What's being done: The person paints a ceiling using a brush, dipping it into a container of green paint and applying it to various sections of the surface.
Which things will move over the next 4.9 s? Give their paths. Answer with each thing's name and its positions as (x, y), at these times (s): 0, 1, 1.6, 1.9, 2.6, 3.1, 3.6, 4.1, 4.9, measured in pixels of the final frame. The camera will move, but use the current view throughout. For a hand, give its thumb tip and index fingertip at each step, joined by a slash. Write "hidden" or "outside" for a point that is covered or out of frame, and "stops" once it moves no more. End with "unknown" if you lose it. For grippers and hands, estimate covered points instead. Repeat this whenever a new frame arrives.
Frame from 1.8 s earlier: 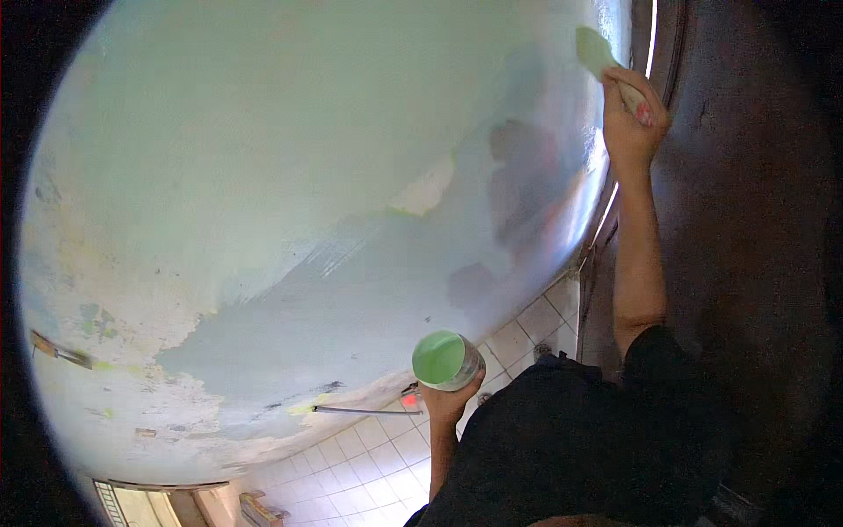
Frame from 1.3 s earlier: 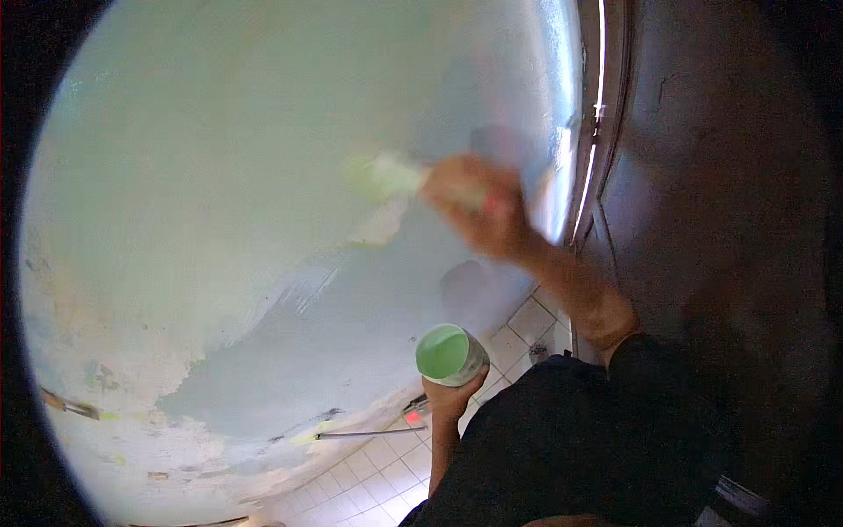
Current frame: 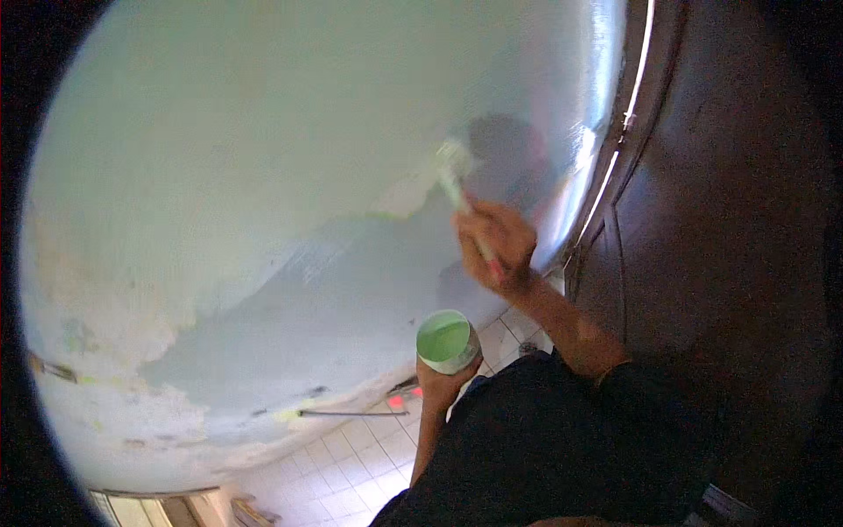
paint brush with red-tipped handle: (464, 200) (397, 394) (396, 399) (394, 406) (406, 392) (409, 382) (418, 340) (453, 310) (479, 299)
can of green paint: (448, 343) (426, 382) (423, 390) (418, 385) (424, 371) (424, 366) (433, 362) (447, 360) (447, 351)
left hand: (483, 357)/(450, 332) (449, 398)/(409, 362) (449, 404)/(409, 369) (444, 403)/(405, 368) (449, 394)/(410, 356) (450, 391)/(413, 354) (458, 389)/(419, 350) (472, 385)/(435, 346) (474, 376)/(437, 338)
right hand: (463, 222)/(463, 220) (409, 409)/(397, 393) (404, 406)/(396, 392) (406, 418)/(401, 405) (420, 402)/(409, 395) (423, 390)/(410, 380) (421, 333)/(428, 320) (460, 267)/(466, 272) (525, 295)/(504, 278)

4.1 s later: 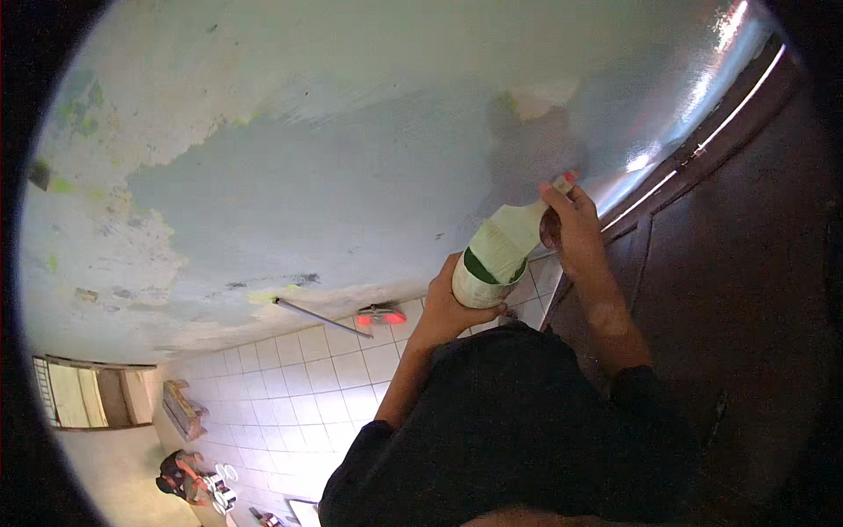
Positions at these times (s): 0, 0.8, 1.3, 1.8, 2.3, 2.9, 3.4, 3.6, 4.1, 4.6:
paint brush with red-tipped handle: (520, 224) (554, 222) (603, 169) (661, 92) (686, 106) (703, 88) (650, 86) (709, 77) (642, 73) (625, 52)
can of green paint: (487, 274) (495, 264) (501, 245) (511, 240) (514, 240) (509, 243) (514, 240) (504, 247) (497, 247) (504, 252)
left hand: (505, 308)/(477, 256) (514, 298)/(488, 248) (522, 285)/(499, 235) (533, 278)/(517, 239) (537, 278)/(521, 237) (531, 279)/(516, 241) (537, 278)/(521, 235) (529, 283)/(512, 240) (526, 282)/(506, 242) (526, 288)/(507, 245)
right hand: (545, 186)/(546, 194) (598, 235)/(580, 214) (625, 201)/(610, 174) (648, 113)/(653, 104) (674, 119)/(681, 114) (691, 96)/(696, 92) (636, 125)/(644, 102) (692, 86)/(694, 81) (643, 108)/(632, 97) (607, 88)/(618, 64)

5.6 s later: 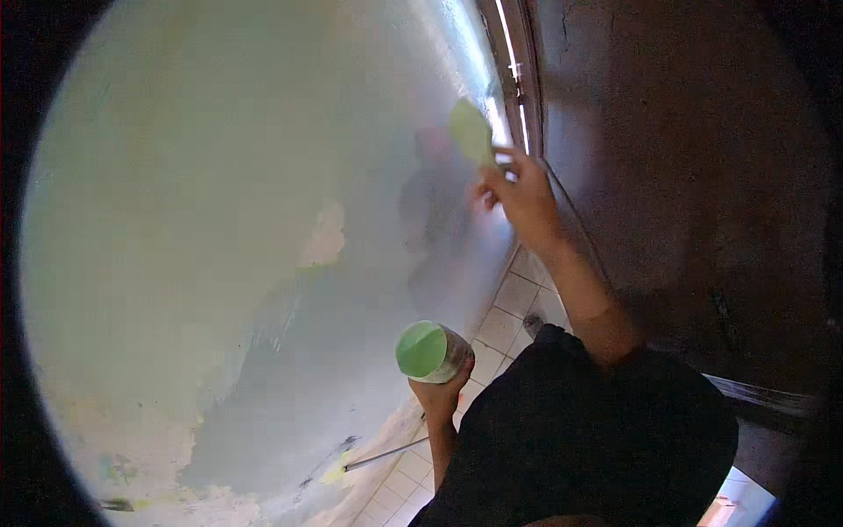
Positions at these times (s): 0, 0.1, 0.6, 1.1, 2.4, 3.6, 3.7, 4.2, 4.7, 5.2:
paint brush with red-tipped handle: (479, 148) (477, 108) (411, 197) (378, 233) (386, 240) (468, 130) (442, 159) (455, 289) (439, 362) (431, 359)
can of green paint: (432, 353) (431, 356) (431, 352) (434, 351) (431, 353) (439, 348) (437, 350) (448, 342) (448, 350) (446, 360)
right hand: (487, 165)/(485, 154) (476, 129)/(481, 115) (423, 225)/(427, 204) (396, 245)/(396, 242) (399, 257)/(403, 248) (475, 151)/(477, 142) (450, 187)/(449, 178) (489, 287)/(483, 269) (471, 342)/(472, 334) (437, 370)/(429, 357)

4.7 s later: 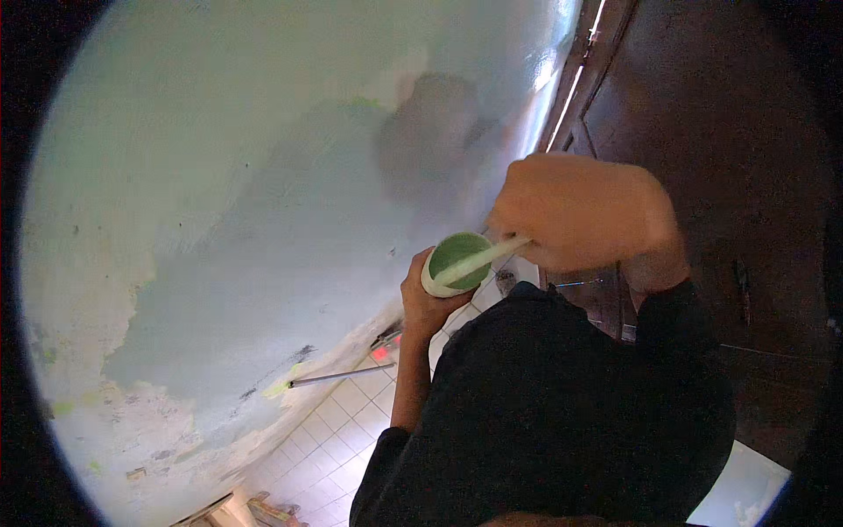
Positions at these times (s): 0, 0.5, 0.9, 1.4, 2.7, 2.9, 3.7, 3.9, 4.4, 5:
paint brush with red-tipped handle: (485, 257) (472, 253) (463, 250) (452, 247) (442, 249) (442, 256) (450, 240) (453, 232) (475, 182) (459, 171)
can of green paint: (456, 266) (450, 277) (449, 277) (450, 265) (436, 259) (439, 261) (438, 256) (442, 252) (457, 242) (442, 241)
left hand: (478, 286)/(440, 249) (474, 294)/(439, 252) (474, 291)/(439, 252) (478, 286)/(440, 249) (466, 283)/(425, 251) (468, 284)/(427, 252) (470, 279)/(431, 248) (472, 275)/(434, 243) (486, 266)/(445, 231) (475, 262)/(428, 233)
right hand: (531, 242)/(532, 234) (467, 272)/(459, 256) (463, 269)/(458, 259) (476, 246)/(476, 234) (469, 252)/(465, 242) (461, 260)/(459, 246) (462, 250)/(459, 232) (463, 240)/(464, 222) (481, 163)/(476, 150) (486, 140)/(474, 144)

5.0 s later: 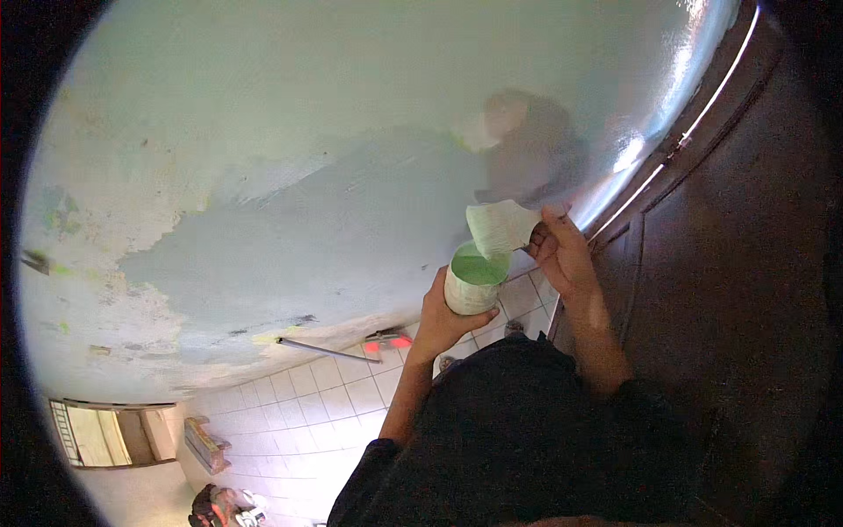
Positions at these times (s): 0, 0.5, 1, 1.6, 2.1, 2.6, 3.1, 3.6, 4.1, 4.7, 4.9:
paint brush with red-tipped handle: (516, 224) (555, 213) (629, 209) (612, 163) (624, 176) (623, 182) (549, 230) (515, 243) (499, 247) (484, 261) (532, 265)
can of green paint: (476, 279) (466, 279) (480, 284) (476, 289) (454, 291) (446, 301) (451, 299) (444, 301) (442, 300) (434, 305) (438, 306)
left hand: (497, 311)/(466, 267) (491, 314)/(468, 272) (505, 312)/(488, 277) (500, 316)/(484, 271) (480, 319)/(465, 276) (472, 328)/(461, 282) (481, 321)/(463, 276) (473, 322)/(457, 278) (471, 323)/(451, 276) (467, 323)/(443, 281) (473, 323)/(449, 280)
right hand: (551, 207)/(539, 205) (584, 235)/(579, 220) (623, 225)/(629, 216) (592, 190)/(600, 182) (605, 186)/(614, 181) (599, 195)/(607, 188) (538, 253)/(546, 242) (511, 270)/(516, 260) (497, 271)/(499, 261) (482, 292)/(486, 281) (531, 282)/(537, 274)

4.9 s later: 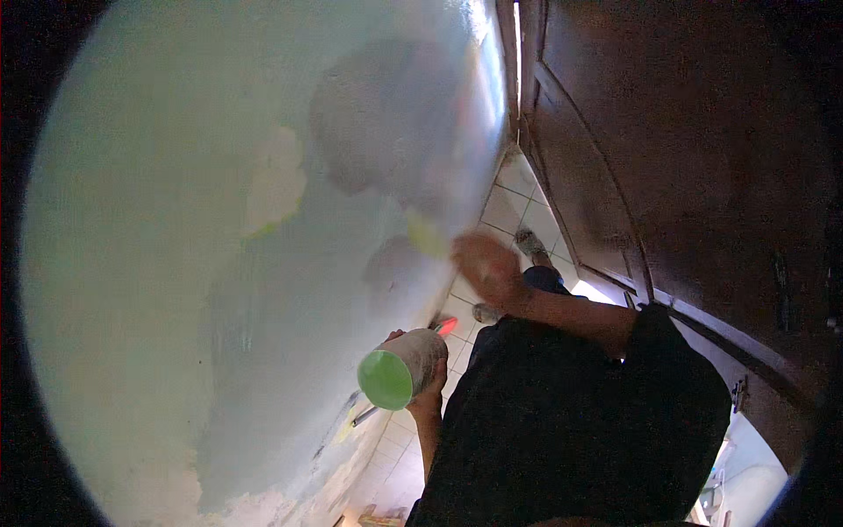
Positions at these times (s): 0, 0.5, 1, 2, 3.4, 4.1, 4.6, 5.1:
paint brush with red-tipped handle: (448, 248) (483, 114) (389, 251) (517, 128) (568, 133) (549, 158) (486, 166) (445, 148)
can of green paint: (400, 369) (404, 363) (393, 361) (431, 315) (451, 284) (444, 284) (434, 306) (426, 314)
left hand: (445, 351)/(390, 336) (448, 351)/(397, 334) (436, 355)/(389, 333) (468, 309)/(419, 294) (491, 292)/(447, 267) (484, 293)/(444, 265) (473, 305)/(432, 287) (466, 300)/(422, 296)
right hand: (463, 263)/(460, 253) (504, 124)/(493, 125) (406, 278)/(409, 259) (539, 125)/(522, 134) (620, 146)/(594, 142) (599, 183)/(573, 170) (496, 181)/(498, 183) (462, 185)/(452, 171)

